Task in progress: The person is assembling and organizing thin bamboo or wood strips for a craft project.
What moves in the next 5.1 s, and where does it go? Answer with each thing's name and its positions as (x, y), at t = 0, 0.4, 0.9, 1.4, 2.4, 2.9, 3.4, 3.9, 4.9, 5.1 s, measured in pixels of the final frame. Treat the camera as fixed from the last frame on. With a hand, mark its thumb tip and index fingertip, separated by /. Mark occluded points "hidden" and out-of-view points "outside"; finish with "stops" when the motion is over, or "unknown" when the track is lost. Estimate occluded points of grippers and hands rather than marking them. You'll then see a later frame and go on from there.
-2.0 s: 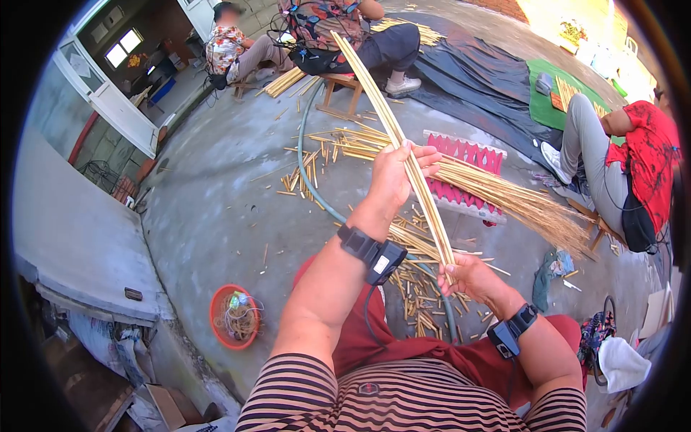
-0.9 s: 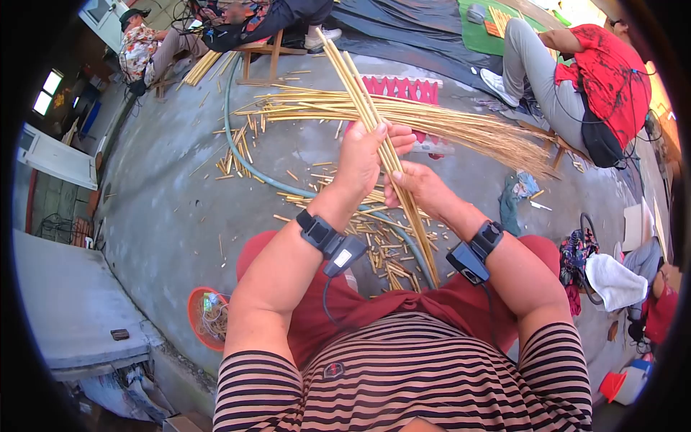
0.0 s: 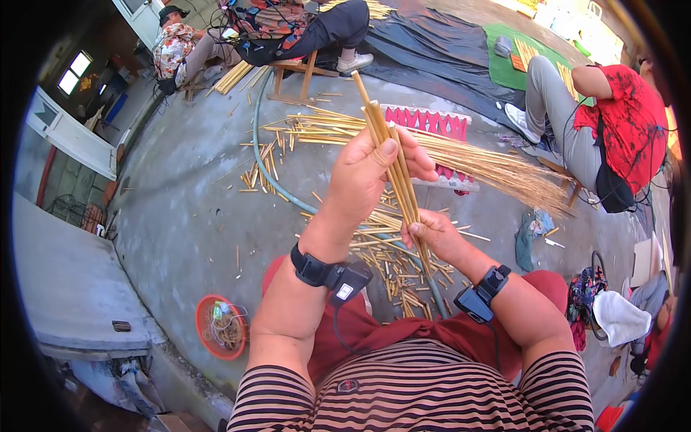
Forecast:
small bundle of thin yellow sticks: (398, 176) (383, 188) (373, 207) (404, 166) (224, 162) (289, 292) (302, 286) (259, 255) (373, 114) (369, 102)
left hand: (392, 137)/(410, 142) (346, 116)/(361, 121) (267, 120)/(277, 118) (376, 106)/(387, 106) (192, 150)/(203, 147) (294, 298)/(296, 299) (309, 296)/(309, 295) (276, 268)/(276, 266) (373, 110)/(383, 111) (376, 109)/(386, 113)
right hand: (408, 224)/(404, 233) (400, 229)/(394, 236) (408, 243)/(409, 253) (410, 189)/(406, 200) (427, 209)/(429, 222) (440, 224)/(443, 231) (433, 218)/(437, 224) (418, 214)/(422, 218) (421, 206)/(425, 214) (414, 211)/(420, 211)

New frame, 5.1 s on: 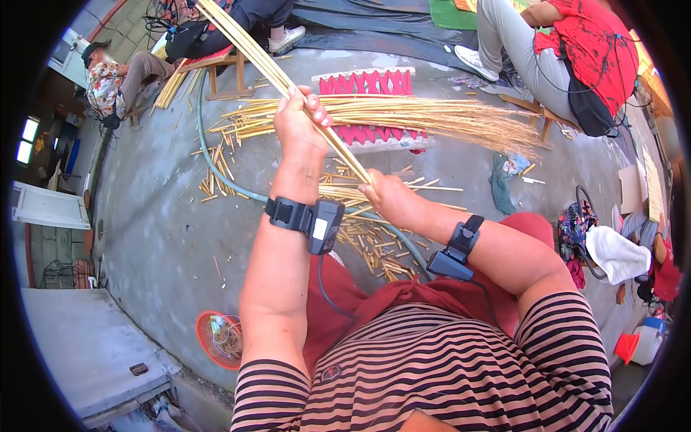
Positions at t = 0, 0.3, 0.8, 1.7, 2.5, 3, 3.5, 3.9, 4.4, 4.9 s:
small bundle of thin yellow sticks: (283, 85) (287, 53) (325, 35) (285, 55) (289, 100) (363, 157) (345, 128) (333, 121) (393, 123) (456, 151)
left hand: (293, 90)/(304, 91) (320, 86)/(332, 91) (366, 80)/(376, 100) (331, 82)/(353, 107) (228, 84)/(275, 77) (304, 84)/(335, 98) (274, 69)/(291, 68) (246, 65)/(282, 60) (284, 64)/(325, 42) (438, 167)/(449, 193)
right hand: (361, 188)/(370, 186) (358, 167)/(358, 161) (359, 158)/(356, 155) (366, 154)/(368, 151) (358, 143)/(357, 128) (369, 158)/(385, 171) (354, 142)/(358, 132) (353, 144)/(366, 161) (389, 101)/(392, 130) (514, 58)/(506, 68)

